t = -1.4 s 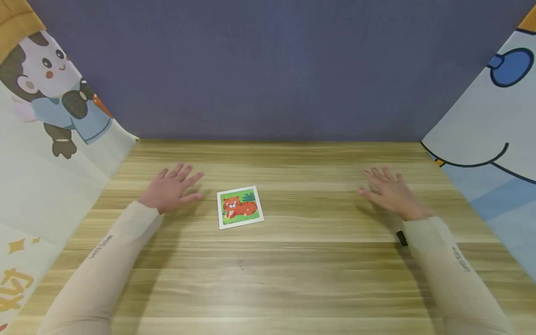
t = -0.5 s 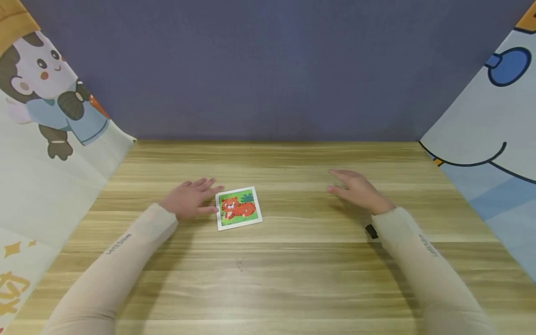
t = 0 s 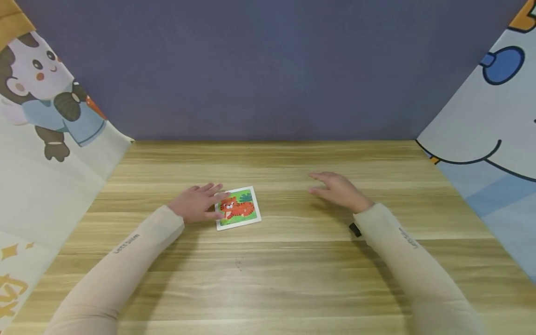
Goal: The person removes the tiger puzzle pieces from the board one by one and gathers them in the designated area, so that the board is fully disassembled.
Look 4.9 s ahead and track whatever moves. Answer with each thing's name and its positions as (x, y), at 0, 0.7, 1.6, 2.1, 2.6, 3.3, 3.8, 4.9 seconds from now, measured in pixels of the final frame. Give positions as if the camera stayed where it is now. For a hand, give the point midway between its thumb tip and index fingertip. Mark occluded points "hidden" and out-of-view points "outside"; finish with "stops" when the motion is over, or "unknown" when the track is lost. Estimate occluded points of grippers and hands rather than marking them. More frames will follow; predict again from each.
left hand: (227, 207) (234, 213) (238, 214) unknown
right hand: (312, 183) (292, 190) (262, 196) (258, 200) (259, 199) (260, 200) (258, 198) (253, 200)

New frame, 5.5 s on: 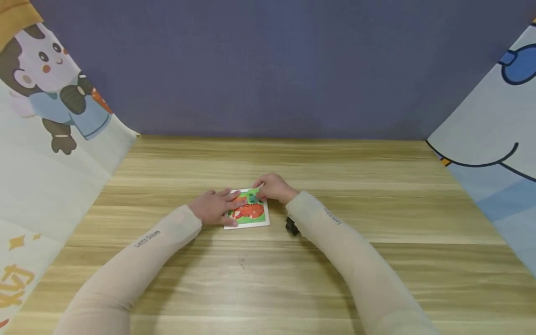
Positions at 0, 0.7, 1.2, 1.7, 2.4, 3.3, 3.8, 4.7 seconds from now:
green leaf puzzle piece: (255, 195) (268, 196) (280, 194) (297, 192) (315, 181) (332, 183) (352, 186) (362, 189)
right hand: (257, 194) (271, 192) (284, 190) (301, 187) (318, 177) (337, 179) (357, 181) (371, 183)

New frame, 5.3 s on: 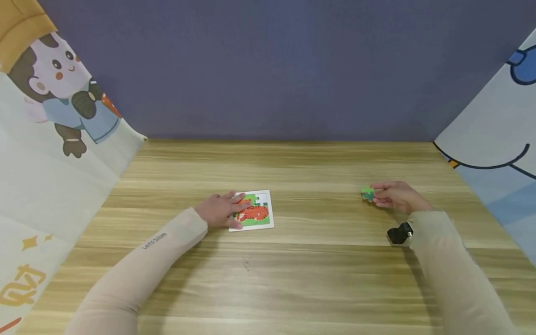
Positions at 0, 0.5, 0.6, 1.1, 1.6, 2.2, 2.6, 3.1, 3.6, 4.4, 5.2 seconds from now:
green leaf puzzle piece: (368, 195) (369, 202) (369, 202) (368, 204) hidden hidden hidden (366, 212) stops
right hand: (377, 192) (375, 201) (377, 201) (378, 202) (360, 191) (333, 189) (319, 191) (307, 194) (290, 206) (271, 211) (266, 215)

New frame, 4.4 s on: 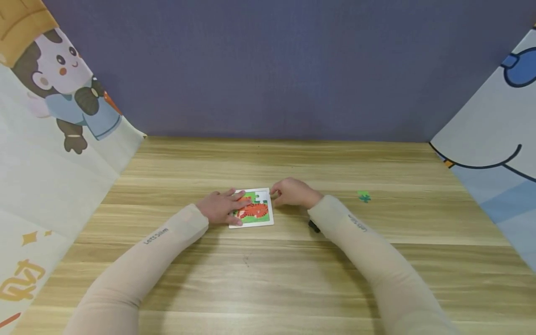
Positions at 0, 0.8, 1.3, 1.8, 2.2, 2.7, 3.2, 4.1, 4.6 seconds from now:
orange tiger-back puzzle piece: (262, 207) (262, 207) (262, 207) (262, 208) (263, 207) (262, 206) (263, 204) (280, 199) (309, 199)
right hand: (273, 201) (269, 205) (268, 206) (268, 206) (268, 205) (266, 202) (269, 201) (284, 195) (315, 194)

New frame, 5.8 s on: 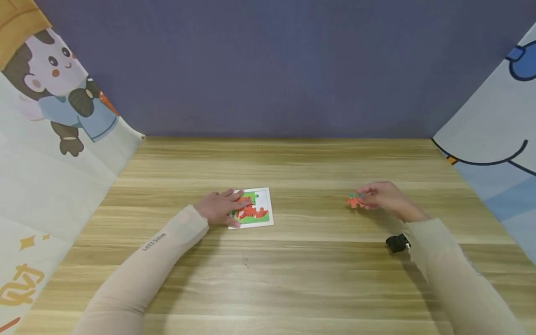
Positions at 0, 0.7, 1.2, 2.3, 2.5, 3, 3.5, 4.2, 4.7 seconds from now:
orange tiger-back puzzle piece: (354, 201) (366, 205) (369, 209) (371, 212) (372, 212) (371, 218) stops
right hand: (361, 197) (375, 200) (376, 206) (378, 211) (378, 211) (372, 212) (347, 205) (317, 196) (296, 202)

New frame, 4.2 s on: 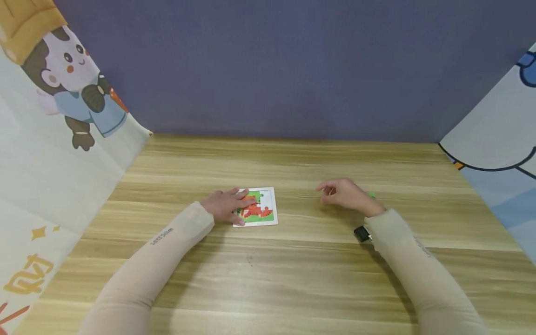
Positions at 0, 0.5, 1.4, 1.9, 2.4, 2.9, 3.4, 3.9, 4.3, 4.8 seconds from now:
orange and green corner puzzle piece: (267, 215) (267, 215) (267, 215) (267, 215) (267, 215) (268, 214) (268, 214) (272, 213) (279, 213) (291, 213)
right hand: (321, 196) (301, 201) (272, 210) (270, 211) (270, 214) (271, 213) (269, 209) (272, 208) (279, 209) (290, 210)

